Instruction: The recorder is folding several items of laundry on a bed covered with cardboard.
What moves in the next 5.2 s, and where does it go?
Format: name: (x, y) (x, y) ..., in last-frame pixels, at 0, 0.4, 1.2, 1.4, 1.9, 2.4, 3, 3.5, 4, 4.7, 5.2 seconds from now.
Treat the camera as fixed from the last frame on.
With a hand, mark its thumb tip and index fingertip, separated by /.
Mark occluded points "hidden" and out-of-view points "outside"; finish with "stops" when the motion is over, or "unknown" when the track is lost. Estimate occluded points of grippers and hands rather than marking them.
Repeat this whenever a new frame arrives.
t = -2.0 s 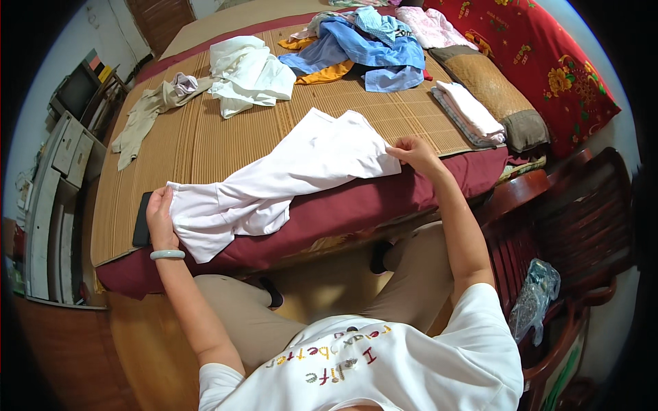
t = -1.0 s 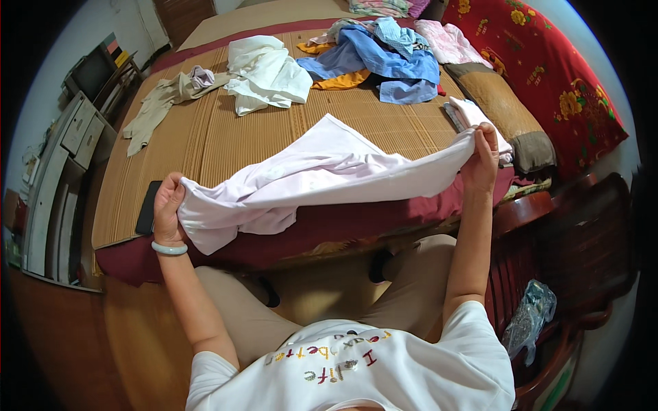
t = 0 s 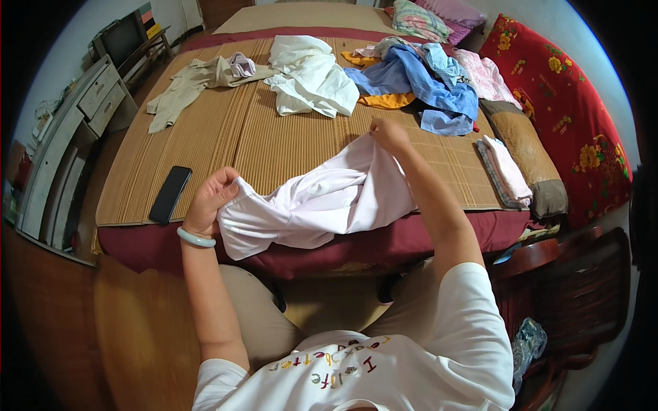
pale pink T-shirt: (317, 202) (319, 171) (346, 195) (345, 195) (341, 189) (326, 160) (327, 153) (345, 184) (328, 184) (324, 172) (335, 159)
left hand: (235, 184)/(238, 182) (200, 172)/(201, 170) (240, 206)/(236, 200) (239, 208)/(235, 202) (232, 185)/(231, 183) (133, 53)/(135, 52) (148, 48)/(146, 51) (186, 67)/(180, 70) (262, 96)/(252, 93) (250, 121)/(251, 110) (254, 202)/(257, 189)
right hand: (374, 133)/(372, 129) (455, 116)/(452, 115) (439, 201)/(439, 199) (432, 200)/(435, 200) (443, 187)/(444, 189) (504, 107)/(501, 112) (502, 124)/(499, 126) (511, 151)/(508, 152) (437, 131)/(439, 132) (436, 141)/(436, 143) (425, 188)/(432, 187)

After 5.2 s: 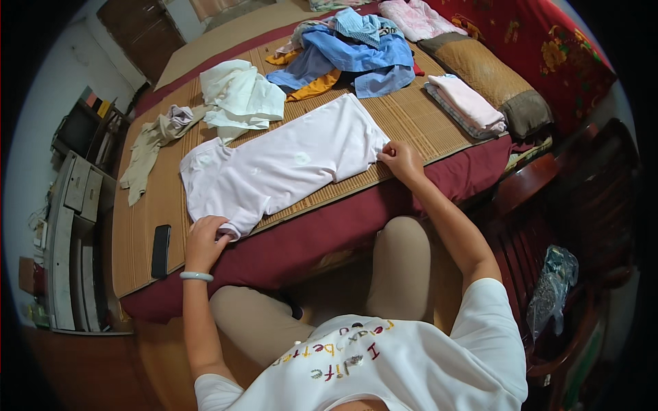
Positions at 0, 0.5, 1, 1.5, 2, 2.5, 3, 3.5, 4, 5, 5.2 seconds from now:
pale pink T-shirt: (283, 164) (281, 169) (285, 171) (281, 174) (283, 180) (284, 178) (284, 178) (287, 178) (282, 180) (277, 182) (275, 176)
left hand: (223, 234)/(221, 222) (187, 243)/(188, 233) (187, 244)/(184, 238) (209, 238)/(201, 233) (220, 254)/(218, 250) (279, 190)/(267, 171) (259, 174)/(238, 161) (248, 174)/(233, 161) (231, 164)/(229, 160) (266, 178)/(246, 163) (267, 175)/(249, 159)
right hand: (380, 155)/(388, 151) (403, 141)/(409, 142) (408, 140)/(413, 143) (394, 147)/(407, 149) (406, 157)/(419, 157) (301, 198)/(296, 180) (361, 123)/(368, 108) (358, 106)/(359, 102) (352, 93)/(355, 92) (345, 104)/(351, 102) (293, 146)/(295, 135)

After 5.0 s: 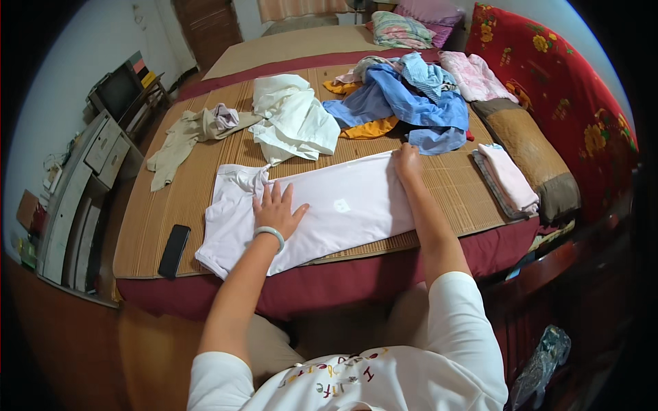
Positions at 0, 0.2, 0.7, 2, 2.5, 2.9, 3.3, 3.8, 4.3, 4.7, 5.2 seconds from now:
pale pink T-shirt: (314, 213) (316, 209) (316, 209) (320, 203) (322, 199) (323, 198) (326, 200) (341, 212) (335, 214) stops
left hand: (305, 206)/(287, 185) (305, 203)/(290, 181) (301, 201)/(286, 180) (304, 246)/(300, 243) (301, 231)/(293, 223) (304, 243)/(297, 237) (285, 250)/(289, 244) (262, 261)/(270, 253) (248, 263)/(256, 255) (228, 266)/(233, 258) (244, 242)/(233, 230)
right hand: (397, 150)/(403, 150) (339, 181)/(343, 171) (382, 195)/(390, 178) (431, 185)/(434, 184) (434, 179)/(436, 179) (438, 182)/(440, 183) (443, 204)/(445, 203) (463, 227)/(467, 226) (343, 227)/(347, 206) (410, 192)/(425, 177) (388, 188)/(400, 170)

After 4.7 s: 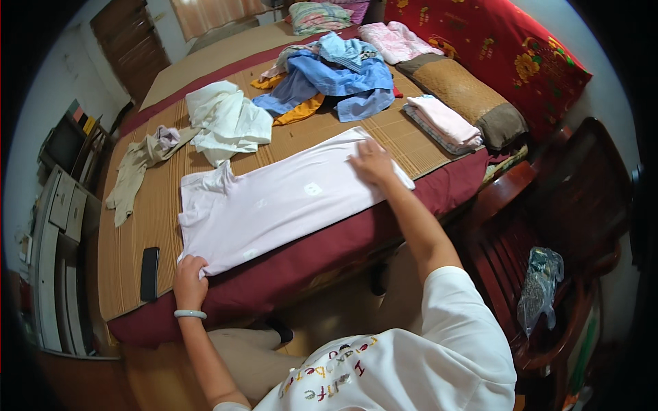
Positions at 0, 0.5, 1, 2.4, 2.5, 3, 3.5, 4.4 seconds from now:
left hand: (202, 274)/(204, 264) (210, 245)/(197, 238) (217, 246)/(202, 241) (245, 250)/(216, 233) (244, 252)/(214, 235) unknown
right hand: (352, 159)/(363, 142) (330, 161)/(337, 142) (351, 145)/(360, 132) (200, 186)/(199, 168) (198, 200)/(195, 181) (208, 183)/(210, 164) (198, 217)/(194, 193) (233, 181)/(233, 159)

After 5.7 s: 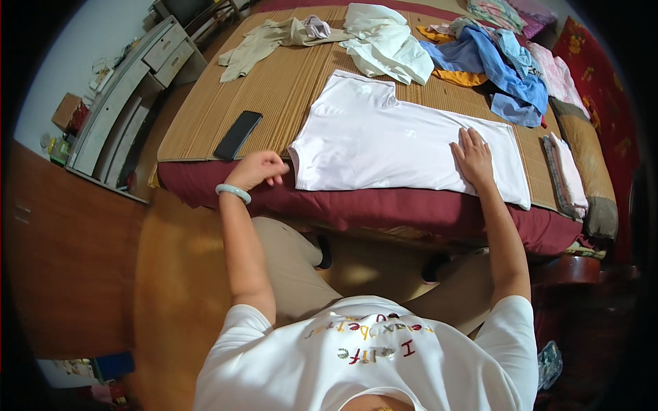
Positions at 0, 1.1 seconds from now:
left hand: (284, 166)/(279, 169) (298, 151)/(282, 147)
right hand: (453, 145)/(464, 128) (409, 154)/(416, 131)

